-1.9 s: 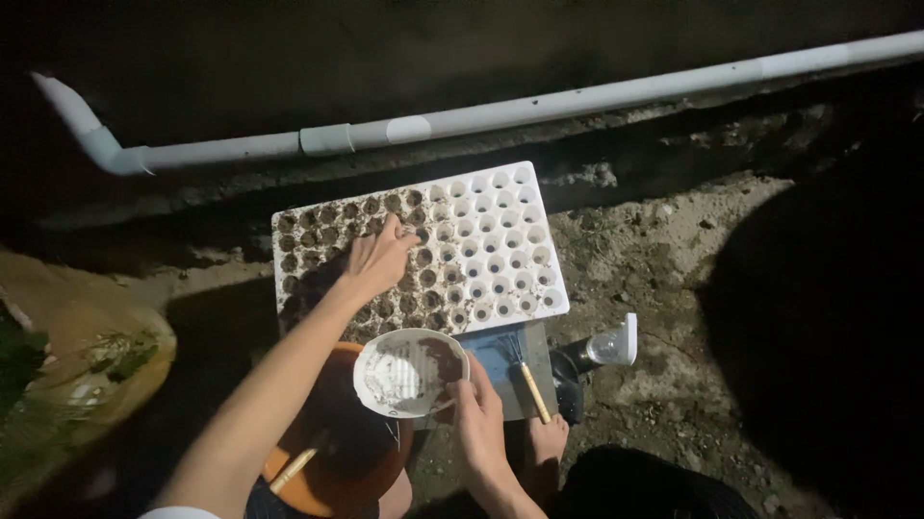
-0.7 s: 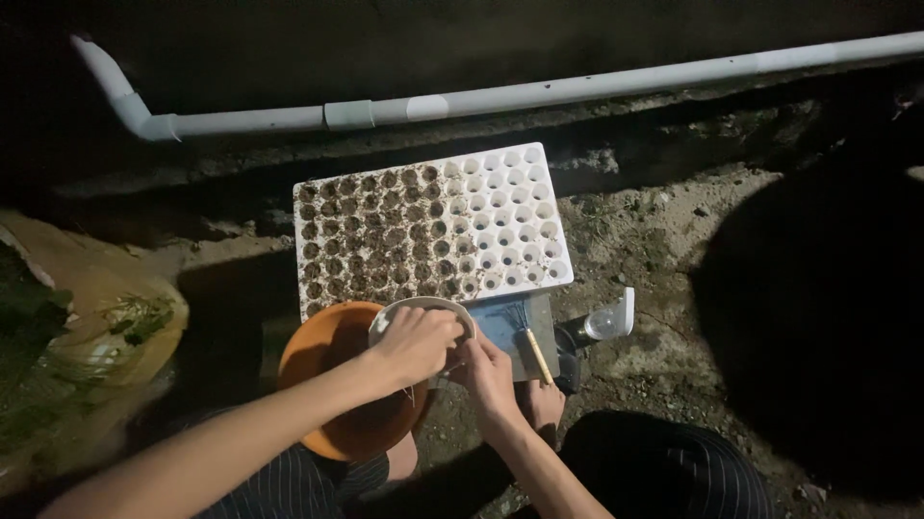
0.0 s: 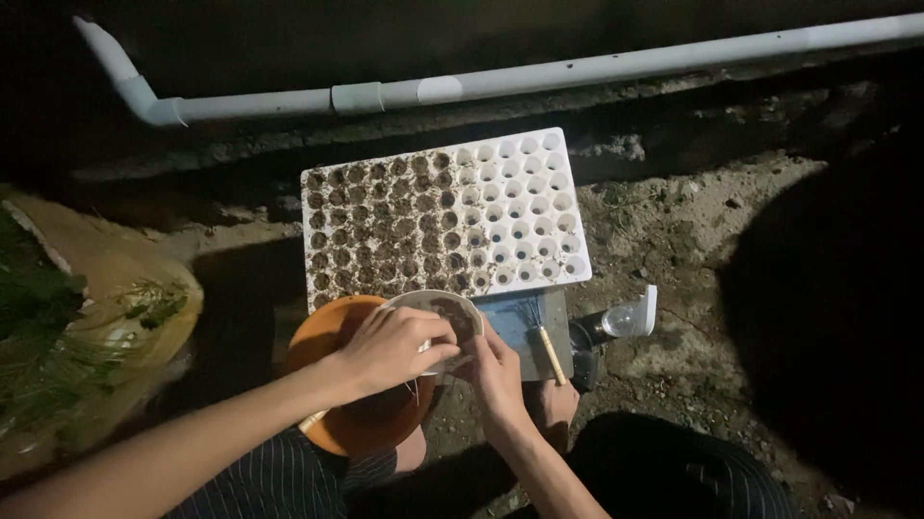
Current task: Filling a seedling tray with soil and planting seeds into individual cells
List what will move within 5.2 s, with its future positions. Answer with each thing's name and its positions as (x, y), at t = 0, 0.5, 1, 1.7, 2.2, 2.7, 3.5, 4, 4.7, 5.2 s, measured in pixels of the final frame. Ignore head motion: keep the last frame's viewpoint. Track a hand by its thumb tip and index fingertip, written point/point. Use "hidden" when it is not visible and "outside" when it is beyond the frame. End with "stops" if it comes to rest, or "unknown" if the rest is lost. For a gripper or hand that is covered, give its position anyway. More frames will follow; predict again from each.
white seed bowl: (439, 320) (427, 334) (436, 331) (431, 331) (423, 337) (455, 296) (436, 319) (435, 305) (427, 305) (420, 310)
left hand: (455, 352)/(449, 348) (432, 178)/(437, 174) (441, 184)/(439, 178) (421, 189)/(439, 180) (416, 193)/(436, 186) (469, 324)/(471, 323) (436, 343)/(439, 352) (438, 180)/(441, 188) (432, 155)/(436, 155) (420, 166)/(436, 159)
right hand: (469, 331)/(450, 321) (472, 321)/(469, 313) (482, 312)/(480, 308) (480, 326)/(474, 304) (473, 337)/(472, 312) (487, 323)/(475, 303) (465, 339)/(442, 320) (481, 305)/(469, 286) (480, 310)/(476, 281) (470, 316)/(472, 286)

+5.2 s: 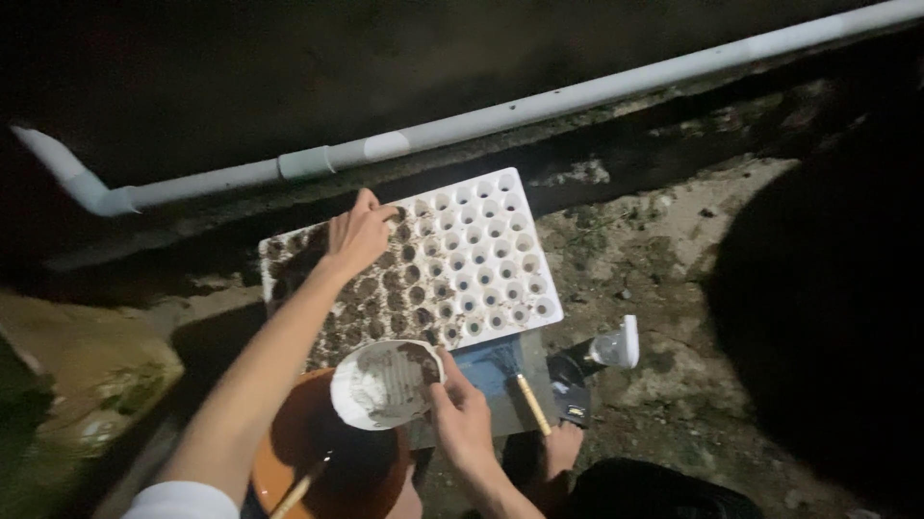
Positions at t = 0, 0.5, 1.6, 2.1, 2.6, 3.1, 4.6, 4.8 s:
white seed bowl: (387, 383) (441, 383) (467, 391) stops
orange soil bowl: (329, 453) (329, 453) (317, 456) (307, 465) (287, 487) (285, 482) (264, 494) (264, 494)
small wooden-handled trowel: (303, 484) (303, 484) (303, 484) (312, 484) (333, 509) (297, 515) (301, 487) (281, 476)
left hand: (379, 226)/(395, 216) (360, 234)/(361, 215) (255, 421)/(259, 406) (262, 426)/(257, 442) (281, 410)/(262, 429) (276, 390)/(262, 421) (265, 434)/(249, 439) (295, 490)/(286, 512)
right hand: (437, 387)/(440, 351) (477, 365)/(481, 348) (389, 455)/(394, 435) (307, 486)/(316, 473) outside/(368, 510) outside/(302, 518) (296, 518)/(312, 488) (264, 518)/(275, 481)

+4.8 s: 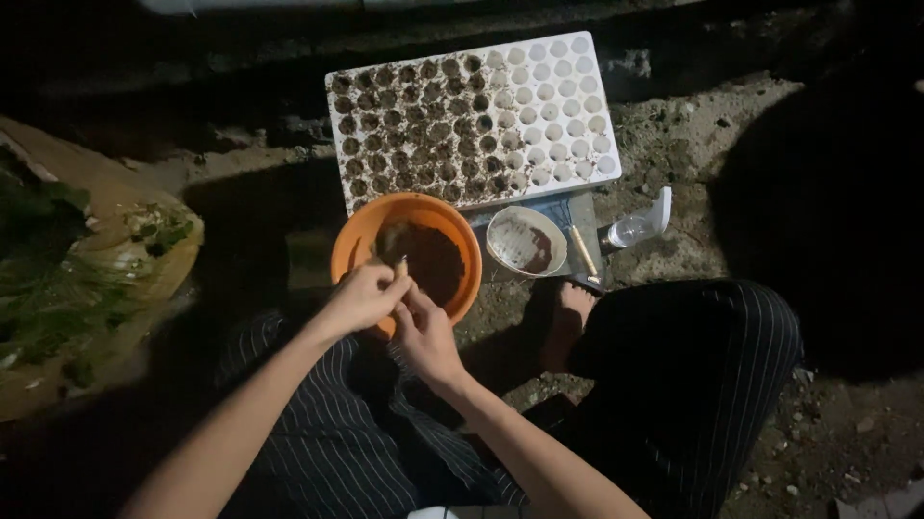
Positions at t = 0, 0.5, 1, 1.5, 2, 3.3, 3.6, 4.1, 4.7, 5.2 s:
orange soil bowl: (406, 262) (414, 267) (417, 270) (432, 267) (429, 274) (430, 271) (439, 268) (419, 297) (424, 298) (414, 297)
small wooden-handled trowel: (401, 270) (376, 236) (385, 265) (422, 276) (423, 289) (429, 297) (447, 245) (483, 184) (499, 182) (479, 183)
left hand: (410, 286)/(397, 307) (362, 244)/(352, 261) (368, 299)/(375, 266) (415, 281)/(396, 282) (416, 295)/(416, 297) (411, 306)/(420, 302) (430, 261)/(438, 260) (445, 190)/(462, 194) (466, 187)/(472, 195) (465, 190)/(466, 184)
right hand: (395, 297)/(393, 276) (451, 309)/(449, 308) (469, 291)/(463, 305) (486, 288)/(479, 300) (484, 296)/(476, 306) (473, 305)/(464, 309) (472, 300)/(462, 305) (464, 334)/(463, 334) (467, 330)/(453, 323) (457, 332)/(447, 326)

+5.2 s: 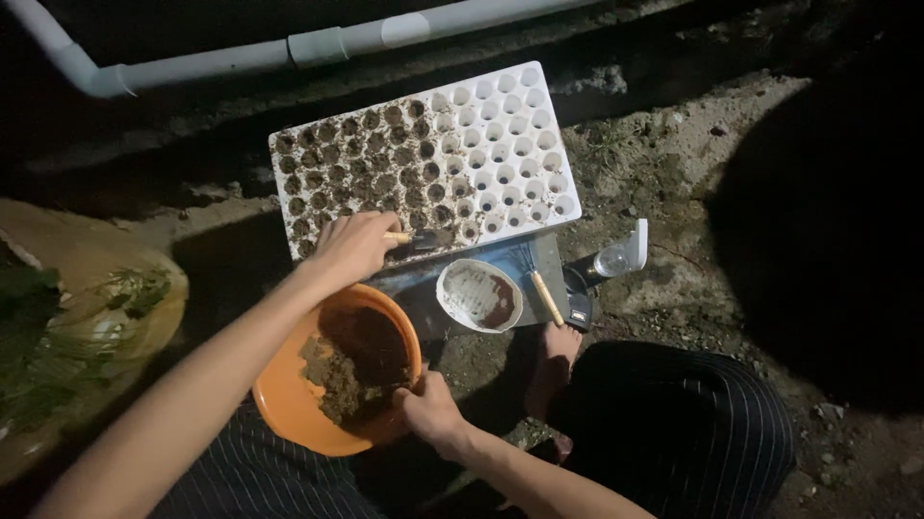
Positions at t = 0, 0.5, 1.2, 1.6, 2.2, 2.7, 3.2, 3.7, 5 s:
orange soil bowl: (338, 369) (339, 371) (346, 367) (350, 357) (340, 351) (337, 362) (336, 369) (335, 361) (341, 383)
small wooden-handled trowel: (409, 238) (414, 232) (401, 233) (329, 346) (346, 348) (348, 357) (325, 339) (344, 349) (402, 234)
left hand: (391, 248)/(394, 240) (394, 240)/(406, 234) (386, 244)/(378, 221) (316, 376)/(309, 361) (342, 378)/(325, 373) (345, 373)/(333, 382) (317, 369)/(315, 359) (328, 358)/(335, 352) (387, 241)/(395, 243)
right hand: (397, 396)/(388, 389) (399, 399)/(388, 389) (398, 387)/(402, 391) (406, 385)/(400, 397) (390, 388)/(385, 381) (393, 400)/(387, 399) (392, 401)/(384, 397) (393, 388)/(386, 388) (401, 413)/(388, 409)

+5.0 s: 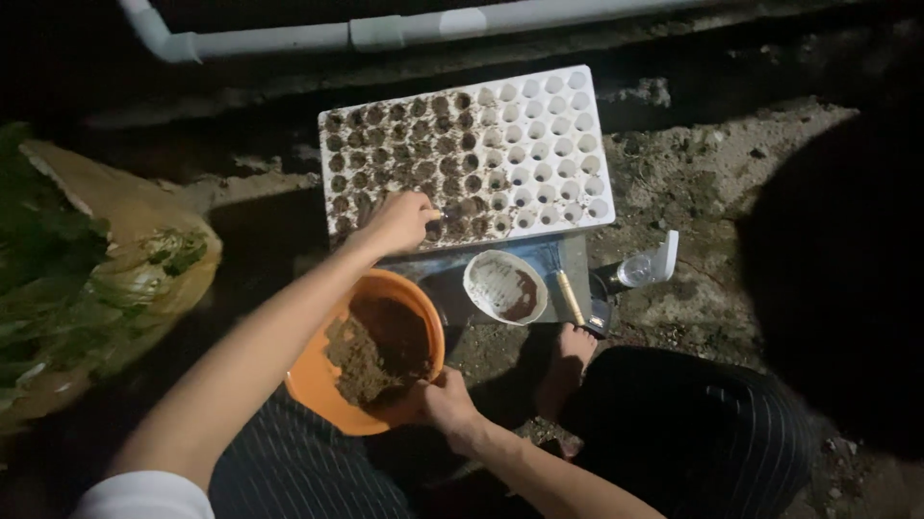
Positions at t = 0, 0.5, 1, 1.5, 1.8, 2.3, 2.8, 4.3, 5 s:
orange soil bowl: (364, 352) (361, 352) (362, 352) (362, 355) (362, 355) (366, 353) (375, 326) (373, 323) (377, 335)
small wooden-handled trowel: (439, 215) (444, 215) (423, 206) (437, 216) (440, 214) (439, 214) (329, 334) (374, 306) (369, 317)
left hand: (424, 219)/(431, 223) (426, 225)/(437, 218) (412, 214)/(418, 202) (423, 233)/(435, 216) (427, 229)/(435, 214) (423, 226)/(432, 226) (308, 368)/(322, 354) (363, 320)/(373, 316) (359, 336)/(362, 324)
right hand: (418, 388)/(406, 382) (414, 385)/(404, 376) (417, 387)/(408, 380) (414, 383)/(406, 378) (415, 387)/(409, 382) (413, 386)/(403, 375) (399, 376)/(401, 359) (404, 375)/(399, 362) (410, 378)/(405, 373)

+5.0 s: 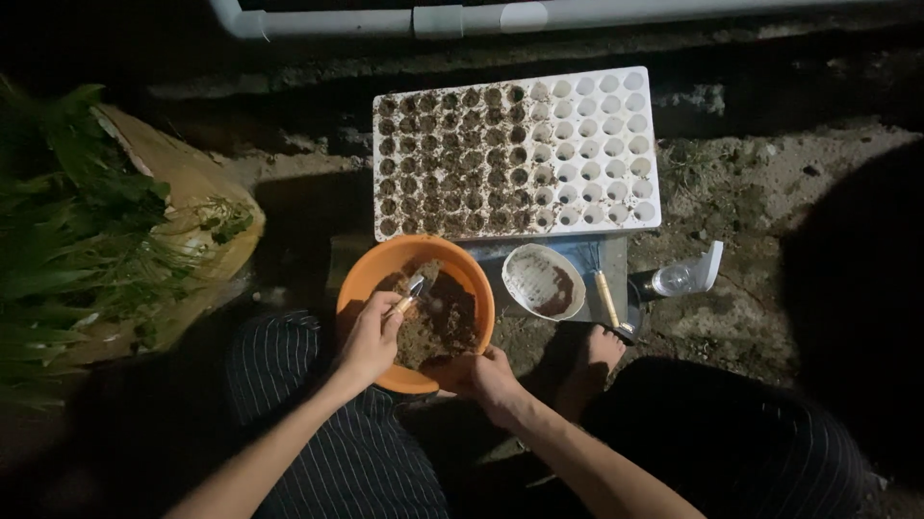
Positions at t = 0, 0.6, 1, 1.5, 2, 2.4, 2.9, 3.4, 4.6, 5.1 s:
small wooden-handled trowel: (409, 297) (424, 318) (428, 305) (424, 299) (454, 245) (485, 201) (480, 191) (483, 198) (477, 160) (484, 156)
left hand: (397, 314)/(400, 303) (417, 323)/(422, 324) (423, 316)/(427, 309) (413, 313)/(420, 302) (443, 258)/(447, 253) (476, 206)/(480, 209) (471, 200)/(476, 196) (475, 204)/(479, 202) (459, 157)/(470, 161) (465, 155)/(477, 155)

